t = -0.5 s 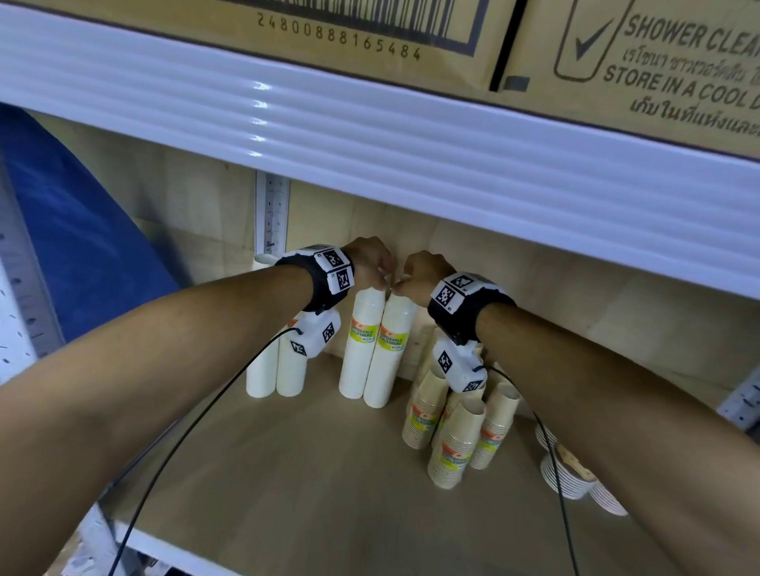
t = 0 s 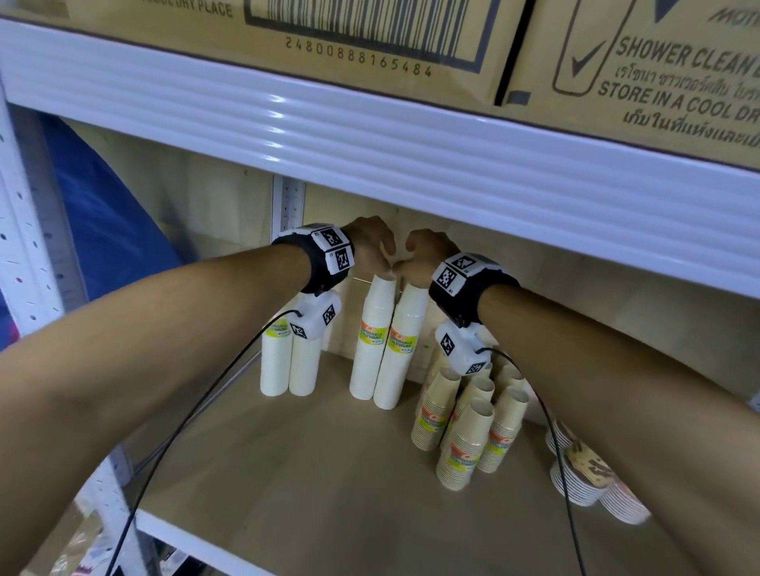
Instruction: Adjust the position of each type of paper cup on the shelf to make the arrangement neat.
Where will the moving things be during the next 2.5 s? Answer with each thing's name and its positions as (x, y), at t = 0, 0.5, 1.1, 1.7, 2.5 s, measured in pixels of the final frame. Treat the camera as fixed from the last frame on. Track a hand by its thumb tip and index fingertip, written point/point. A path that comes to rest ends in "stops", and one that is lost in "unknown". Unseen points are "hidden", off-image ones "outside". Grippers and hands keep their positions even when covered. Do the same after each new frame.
tall stack of white paper cups: (277, 344) (277, 344) (264, 337) (284, 360) (362, 367)
tall stack of white paper cups: (306, 354) (306, 354) (284, 339) (314, 376) (400, 388)
left hand: (393, 267)/(393, 248) (316, 247)/(316, 233) (291, 275)/(295, 258) (310, 282)/(317, 268) (381, 299)/(389, 286)
right hand: (396, 264)/(407, 245) (323, 266)/(337, 231) (312, 282)/(308, 264) (334, 293)/(340, 275) (401, 311)/(408, 292)

